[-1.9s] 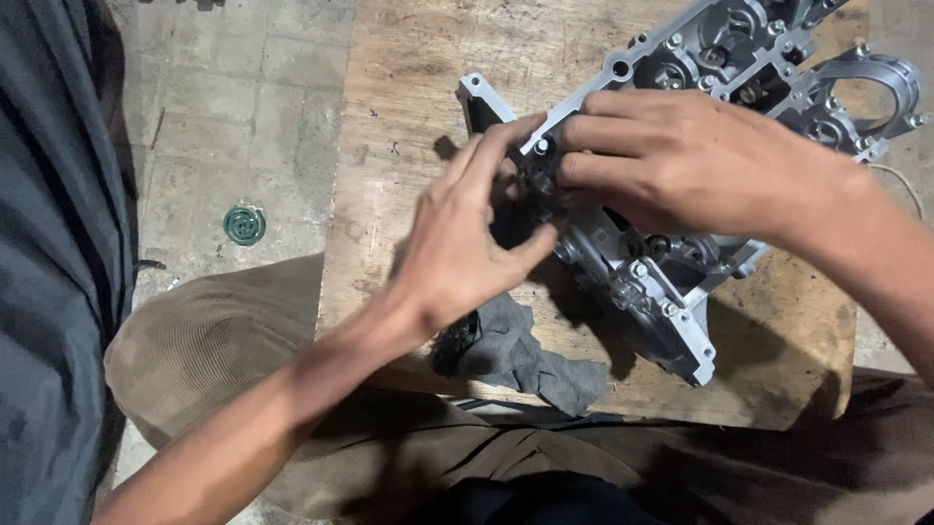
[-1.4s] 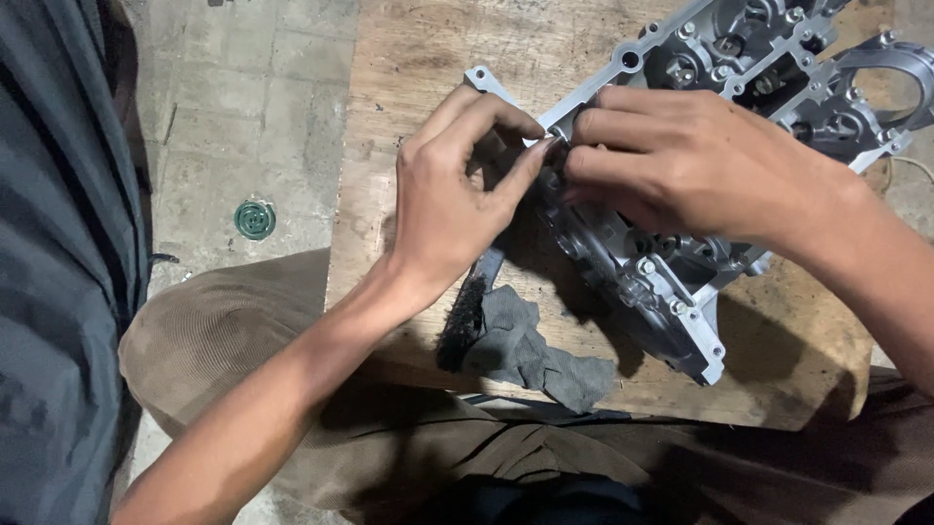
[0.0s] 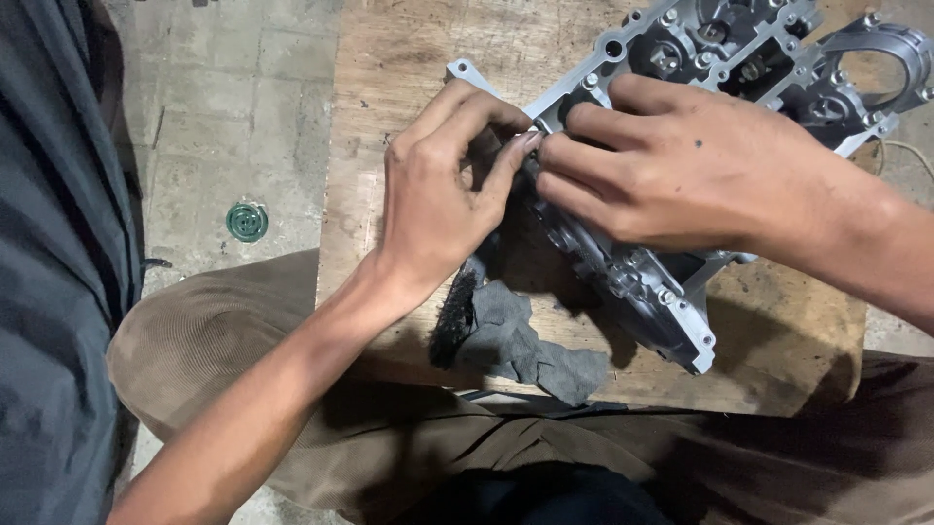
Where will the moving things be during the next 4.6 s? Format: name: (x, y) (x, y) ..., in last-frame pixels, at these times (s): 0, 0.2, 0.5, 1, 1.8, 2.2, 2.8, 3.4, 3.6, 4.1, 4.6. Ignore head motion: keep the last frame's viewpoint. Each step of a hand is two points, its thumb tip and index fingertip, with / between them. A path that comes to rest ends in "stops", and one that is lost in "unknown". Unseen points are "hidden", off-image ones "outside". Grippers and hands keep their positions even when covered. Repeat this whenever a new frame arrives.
folded gray sandpaper strip: hidden hidden hidden hidden hidden (787, 264) (730, 292) (722, 274) (725, 257) (715, 228) (707, 199)
left hand: (529, 135)/(520, 128) (529, 139)/(520, 127) (529, 138)/(522, 124) (503, 133)/(513, 131) (703, 415)/(762, 371) (612, 271)/(640, 233) (602, 271)/(638, 235) (600, 269)/(635, 232) (598, 270)/(629, 232) (618, 281)/(634, 234) (648, 225)/(630, 228)
right hand: (566, 166)/(586, 176) (579, 179)/(571, 167) (621, 156)/(620, 139) (756, 247)/(767, 230) (705, 390)/(666, 351) (783, 275)/(755, 246) (723, 298)/(698, 275) (750, 317)/(705, 266) (769, 314)/(718, 249) (750, 223)/(736, 222) (761, 203)/(752, 199)

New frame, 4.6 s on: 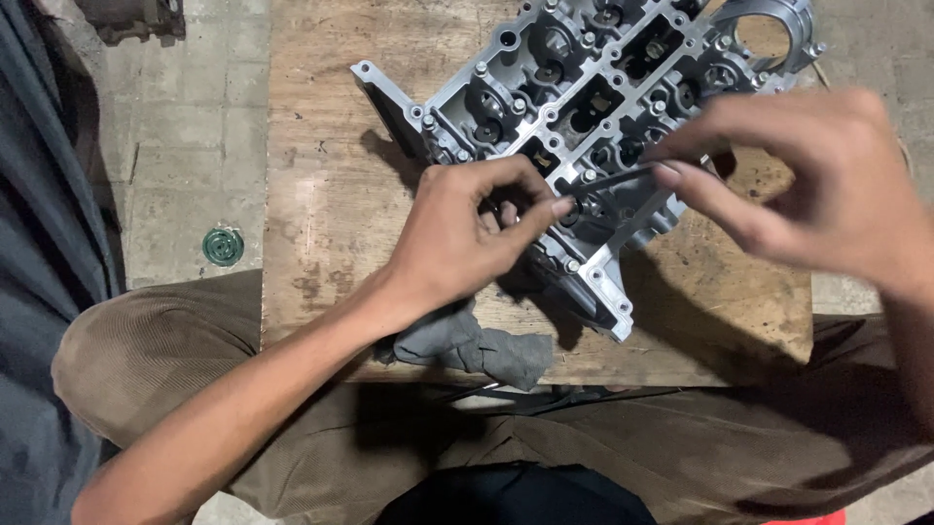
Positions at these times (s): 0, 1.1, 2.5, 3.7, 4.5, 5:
folded gray sandpaper strip: (616, 178) (594, 207) (706, 209) (700, 265) (711, 268) hidden
left hand: (564, 207)/(555, 212) (516, 238)/(550, 203) (512, 221)/(621, 193) (514, 301)/(507, 300) (491, 303)/(480, 292) (486, 305)/(488, 287)
right hand: (661, 177)/(657, 175) (607, 195)/(592, 211) (722, 244)/(711, 235) (702, 285)/(701, 261) (717, 281)/(713, 256) (698, 292)/(696, 262)

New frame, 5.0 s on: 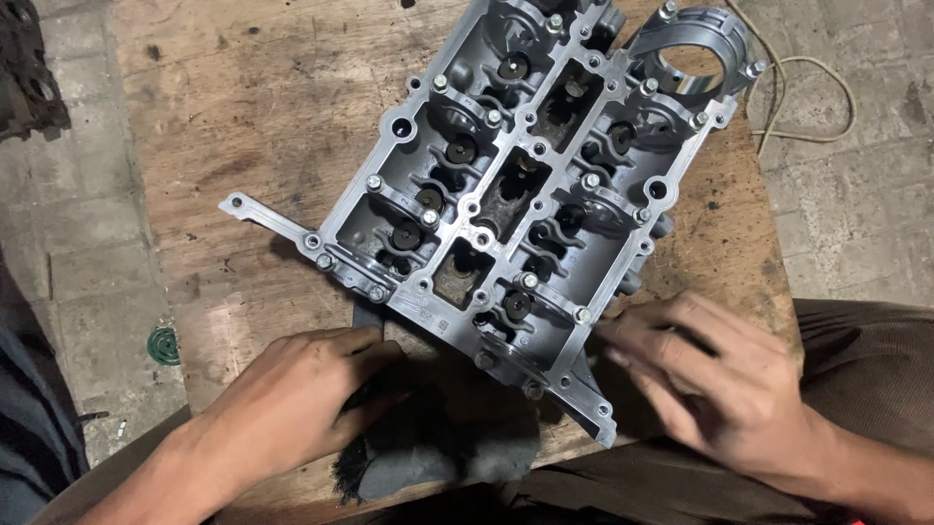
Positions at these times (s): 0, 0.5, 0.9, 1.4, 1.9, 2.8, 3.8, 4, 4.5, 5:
left hand: (404, 398)/(406, 371) (402, 400)/(408, 369) (401, 401)/(407, 372) (402, 403)/(408, 368) (398, 398)/(394, 374) stops
right hand: (614, 362)/(604, 329) (625, 364)/(616, 335) (625, 348)/(618, 323) (630, 342)/(618, 313) (619, 354)/(608, 331) (625, 328)/(613, 310) (633, 329)/(632, 312) (628, 332)/(627, 300) (634, 330)/(650, 331) (636, 330)/(651, 328)

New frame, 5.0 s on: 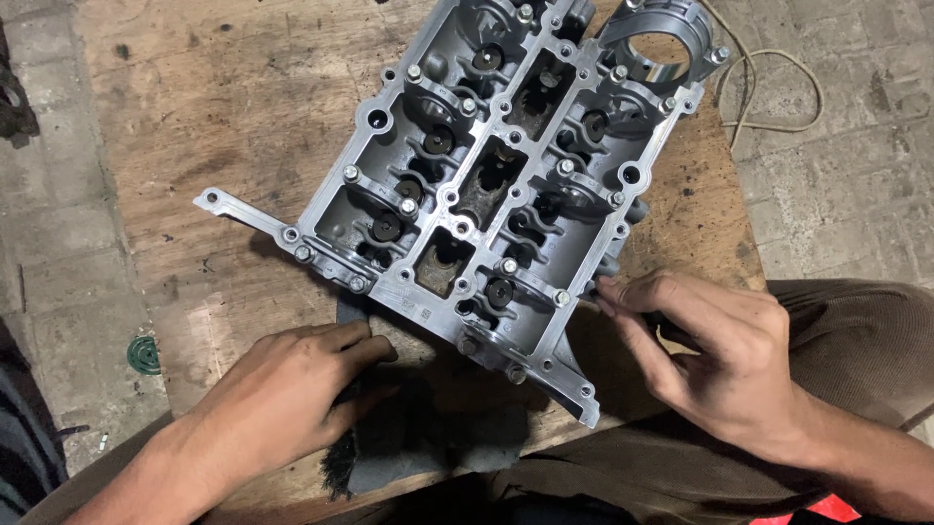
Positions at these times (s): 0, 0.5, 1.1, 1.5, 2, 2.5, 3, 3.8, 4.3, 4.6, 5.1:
right hand: (614, 316)/(628, 314) (613, 317)/(627, 315) (611, 318)/(626, 321) (608, 316)/(622, 317) (613, 313)/(628, 321) (607, 316)/(630, 329) (610, 321)/(622, 322) (656, 262)/(653, 244) (628, 294)/(624, 281) (608, 340)/(603, 318) (611, 329)/(606, 308)

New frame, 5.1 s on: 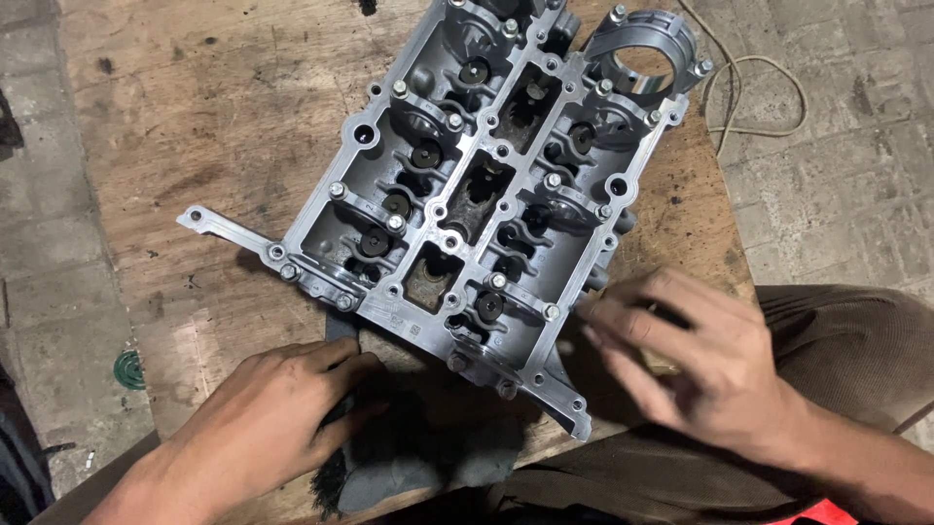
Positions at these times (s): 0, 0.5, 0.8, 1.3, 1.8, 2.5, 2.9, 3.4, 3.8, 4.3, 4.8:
folded gray sandpaper strip: hidden hidden hidden (587, 318) (590, 314) (586, 307) (585, 301) (601, 280) (652, 253) (661, 264) (657, 268)
right hand: (595, 339)/(589, 318) (597, 331)/(587, 316) (587, 344)/(578, 326) (590, 328)/(583, 312) (594, 324)/(596, 316) (589, 312)/(591, 304) (592, 307)/(588, 298) (605, 284)/(603, 275) (629, 260)/(643, 237) (625, 256)/(649, 263) (623, 258)/(650, 271)

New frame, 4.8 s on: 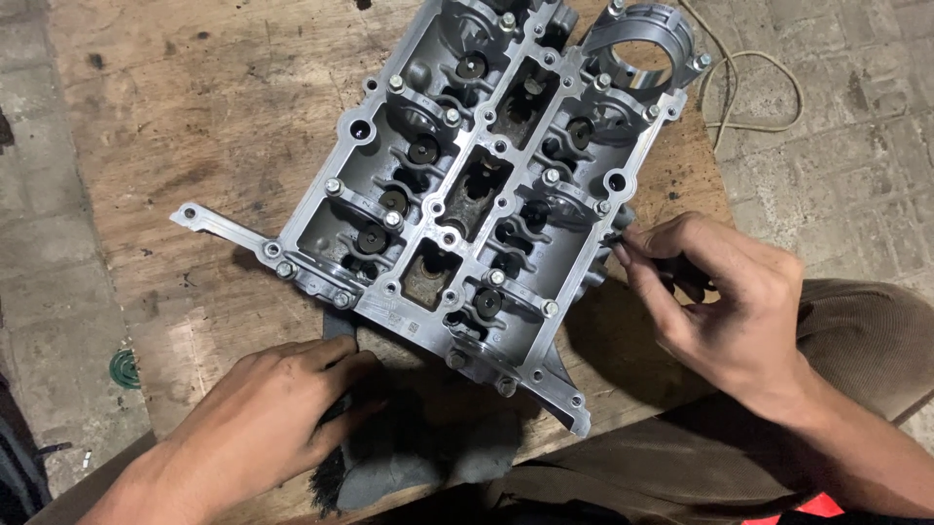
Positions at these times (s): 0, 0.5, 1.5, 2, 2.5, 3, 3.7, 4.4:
folded gray sandpaper strip: (657, 262) (656, 262) (656, 264) (652, 271) (648, 281) (649, 289) (649, 292) (653, 281)
right hand: (622, 253)/(650, 266) (623, 253)/(652, 268) (626, 254)/(650, 270) (628, 258)/(651, 281) (624, 272)/(648, 289) (624, 282)/(637, 294) (615, 279)/(631, 300) (620, 268)/(642, 291)

